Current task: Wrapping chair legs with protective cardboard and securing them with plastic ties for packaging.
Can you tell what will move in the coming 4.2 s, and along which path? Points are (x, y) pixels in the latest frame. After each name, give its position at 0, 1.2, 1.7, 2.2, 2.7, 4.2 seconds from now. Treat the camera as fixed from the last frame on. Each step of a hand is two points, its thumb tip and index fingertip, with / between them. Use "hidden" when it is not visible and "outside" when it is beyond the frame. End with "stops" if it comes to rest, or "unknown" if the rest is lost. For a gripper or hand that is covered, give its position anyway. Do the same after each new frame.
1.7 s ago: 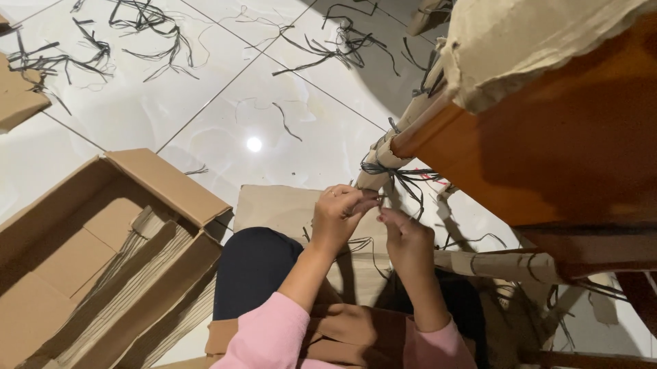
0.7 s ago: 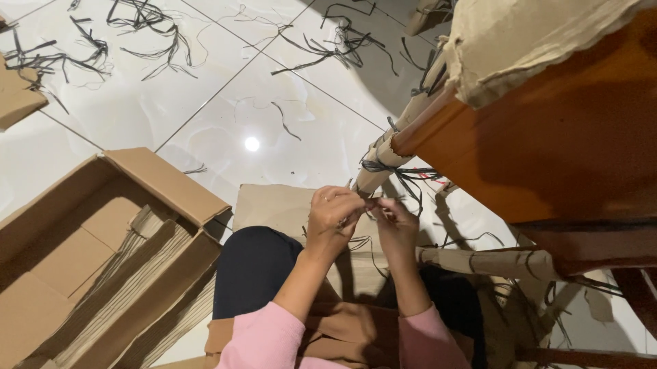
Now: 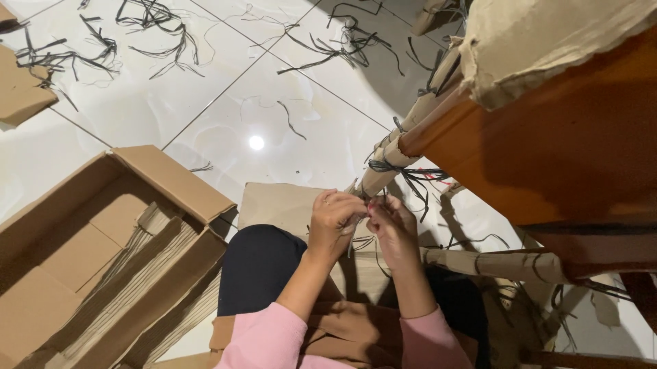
black plastic tie: (369, 206) (364, 192) (370, 191) (368, 198) (371, 198) (365, 195)
left hand: (364, 207)/(368, 213) (335, 171)/(324, 170) (359, 194)/(354, 194) (364, 202)/(368, 199) (368, 201)/(366, 196) (361, 198)/(356, 198)
right hand: (372, 207)/(374, 203) (379, 203)/(380, 212) (381, 201)/(382, 216) (368, 221)/(365, 229) (386, 207)/(384, 198) (371, 204)/(372, 198)

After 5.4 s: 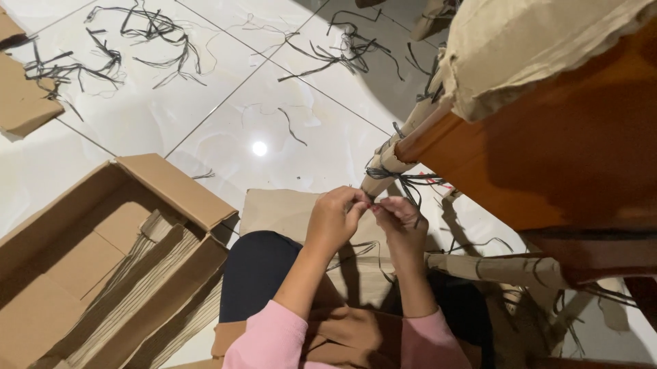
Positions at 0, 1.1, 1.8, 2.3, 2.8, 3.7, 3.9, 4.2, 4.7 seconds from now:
black plastic tie: (370, 201) (355, 199) stops
black plastic tie: hidden hidden hidden outside outside outside outside (105, 362) (246, 276)
left hand: (367, 204)/(366, 203) (219, 284)/(225, 279) (215, 285)/(220, 279) (211, 340)/(215, 332) outside (181, 368)/outside (191, 357)/(179, 362) outside/(170, 359) outside
right hand: (375, 208)/(380, 204) (357, 304)/(355, 292) (351, 299)/(348, 295) (313, 274)/(298, 256) (219, 295)/(208, 293) outside outside outside (280, 294)/(275, 286)

